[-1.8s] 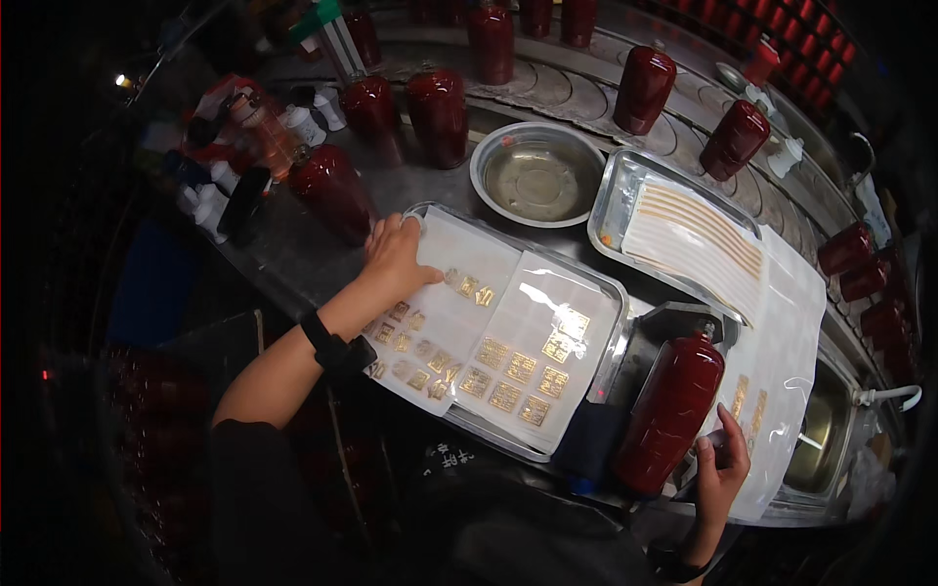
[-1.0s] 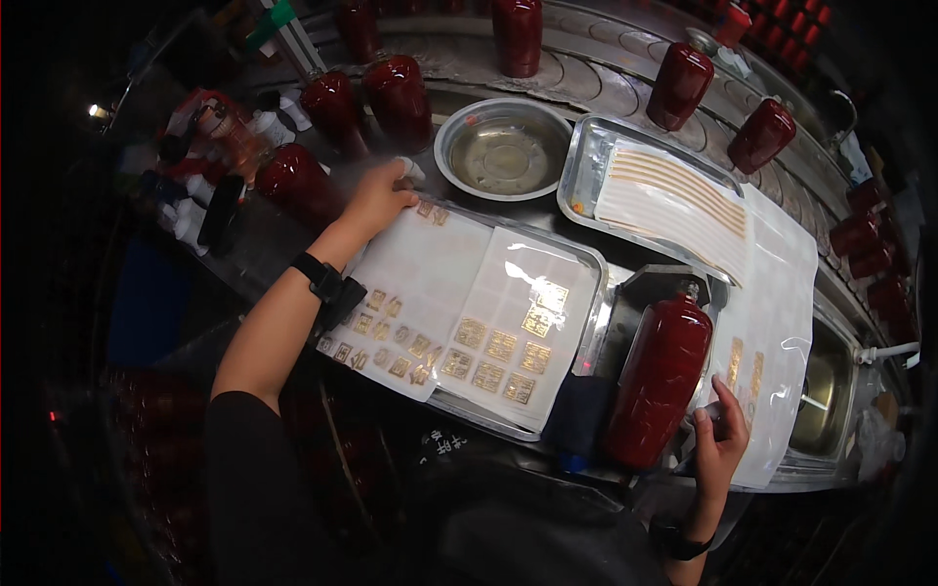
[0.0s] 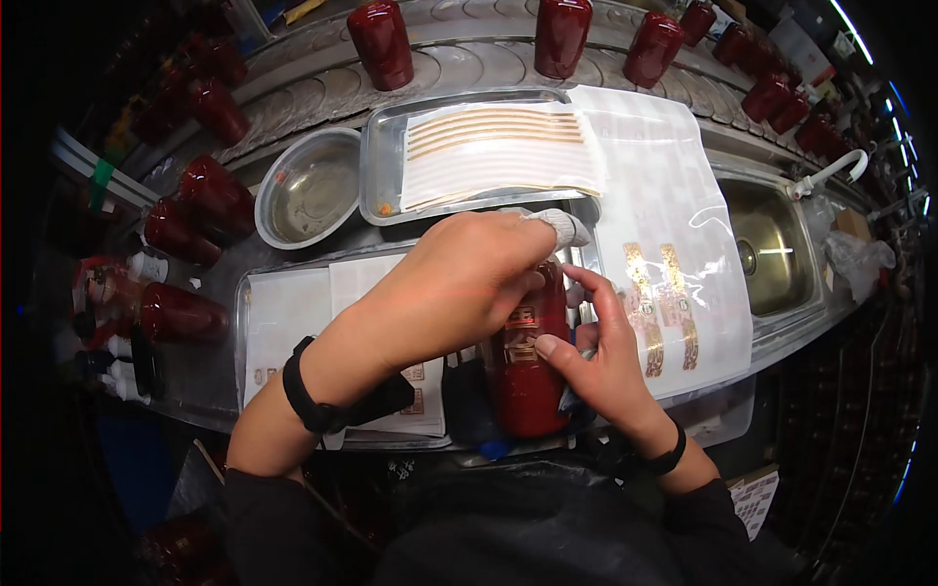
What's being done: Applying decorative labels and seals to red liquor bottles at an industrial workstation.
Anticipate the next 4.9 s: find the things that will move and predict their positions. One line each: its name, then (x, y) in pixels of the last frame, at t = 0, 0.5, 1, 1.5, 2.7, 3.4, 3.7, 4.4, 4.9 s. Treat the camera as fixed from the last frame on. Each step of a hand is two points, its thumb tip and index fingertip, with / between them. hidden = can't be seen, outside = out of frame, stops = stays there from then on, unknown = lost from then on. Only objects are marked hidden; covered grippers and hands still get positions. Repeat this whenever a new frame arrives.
red liquor bottle: (528, 355) (522, 331) stops
left hand: (527, 278)/(562, 243) (520, 341)/(467, 268) (533, 345)/(474, 275) (533, 345)/(475, 274) (542, 347)/(488, 283) (515, 301)/(474, 255) (518, 300)/(478, 254) (518, 316)/(475, 261) (527, 335)/(472, 265)
right hand: (541, 342)/(571, 270) (552, 312)/(567, 252) (535, 278)/(541, 244) (543, 269)/(541, 241) (533, 276)/(538, 249) (542, 293)/(547, 248) (540, 297)/(547, 248) (534, 339)/(561, 259) (538, 348)/(561, 263)

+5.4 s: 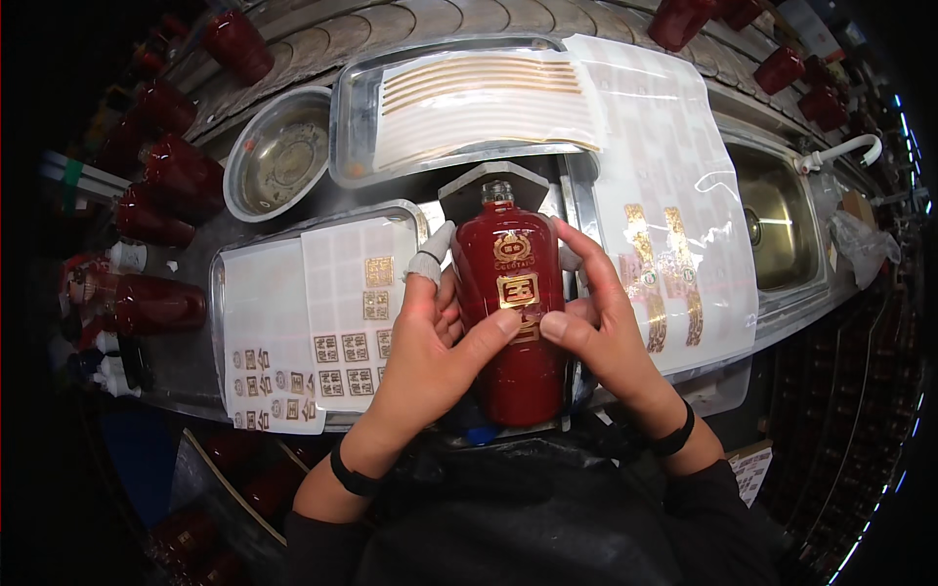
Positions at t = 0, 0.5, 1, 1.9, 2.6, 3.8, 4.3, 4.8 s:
left hand: (516, 311)/(454, 231) (511, 300)/(456, 231) (516, 295)/(458, 233) (518, 322)/(454, 236) (519, 311)/(457, 235) (505, 258)/(466, 210) (505, 260)/(470, 214) (506, 260)/(472, 215)
right hand: (535, 322)/(558, 226) (539, 304)/(560, 219) (533, 298)/(556, 221) (540, 323)/(560, 228) (537, 310)/(560, 225) (525, 262)/(548, 231) (518, 246)/(539, 224) (529, 258)/(545, 220)

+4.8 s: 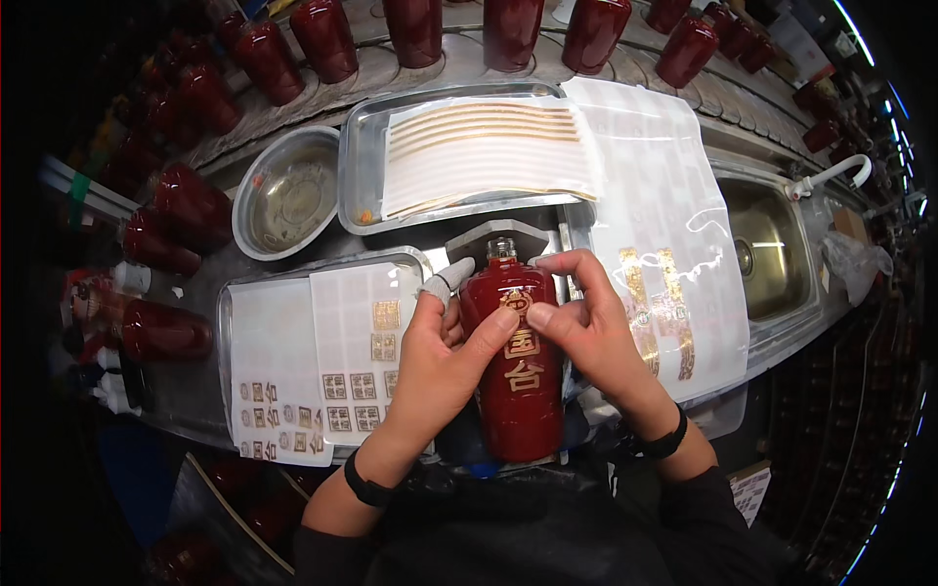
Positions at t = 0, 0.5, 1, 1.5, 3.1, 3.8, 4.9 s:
blue squeegee card: hidden hidden hidden hidden (612, 349) (575, 352) (516, 420)
left hand: (508, 311)/(475, 265) (508, 304)/(479, 271) (507, 300)/(482, 279) (508, 288)/(481, 273) (518, 373)/(471, 306) (513, 348)/(470, 288) (490, 352)/(475, 303)
right hand: (529, 307)/(543, 270) (529, 310)/(545, 268) (528, 309)/(541, 272) (531, 290)/(542, 268) (607, 285)/(592, 272) (565, 344)/(580, 310) (528, 439)/(510, 432)

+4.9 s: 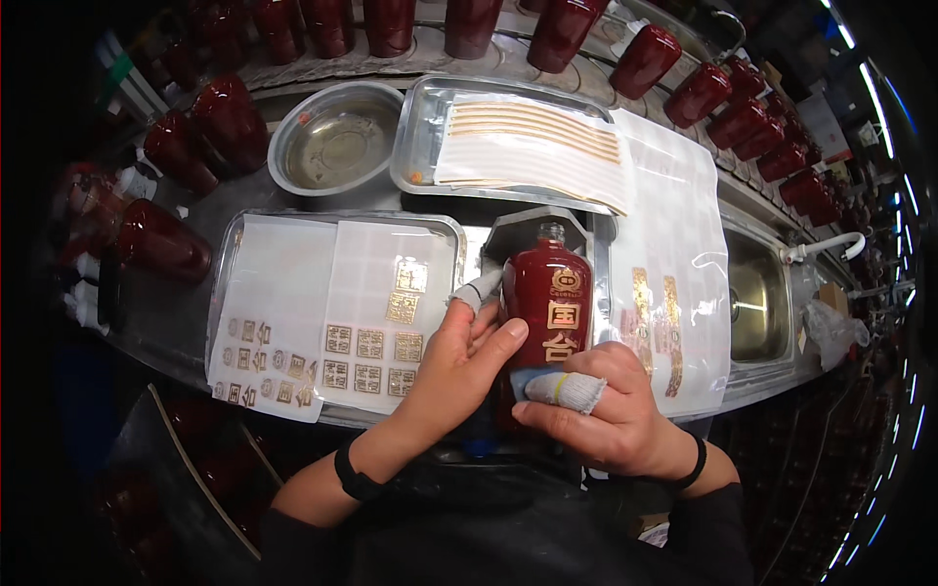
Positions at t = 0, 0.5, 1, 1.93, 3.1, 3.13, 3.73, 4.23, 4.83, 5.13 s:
red liquor bottle: (547, 325) (535, 332) (532, 331) (524, 329) (535, 333) stops
blue squeegee card: (539, 385) (585, 353) (578, 372) (585, 345) (609, 310) (607, 312) (606, 339) (603, 337) (620, 322) (539, 317)
left hand: (517, 320)/(502, 278) (520, 341)/(514, 276) (503, 331)/(499, 269) (525, 333)/(487, 258) (534, 315)/(526, 271) (535, 310)/(523, 269) (536, 328)/(543, 289) (524, 328)/(532, 289) (537, 352)/(543, 310) (504, 395)/(502, 366)
right hand: (546, 407)/(537, 393) (580, 369)/(575, 343) (589, 390)/(579, 374) (586, 331)/(613, 318) (611, 290)/(628, 282) (610, 294)/(628, 285) (607, 321)/(625, 311) (604, 319)/(623, 308) (616, 313)/(637, 299) (553, 359)/(546, 346)

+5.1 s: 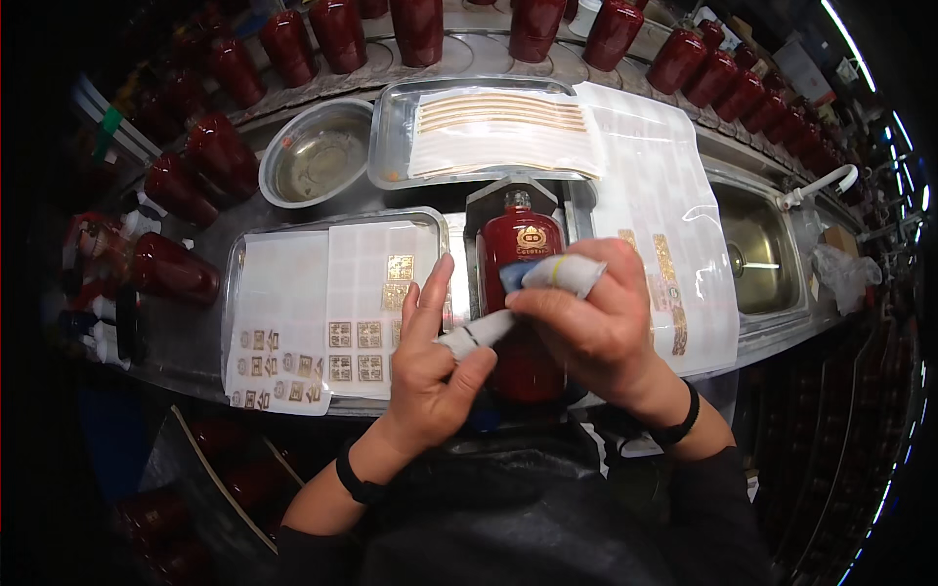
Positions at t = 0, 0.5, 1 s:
blue squeegee card: (522, 275) (582, 352) (598, 302)
left hand: (500, 358)/(498, 333) (529, 282)/(491, 236) (527, 281)/(491, 239)
right hand: (543, 317)/(531, 301) (568, 349)/(586, 328) (596, 283)/(613, 276)

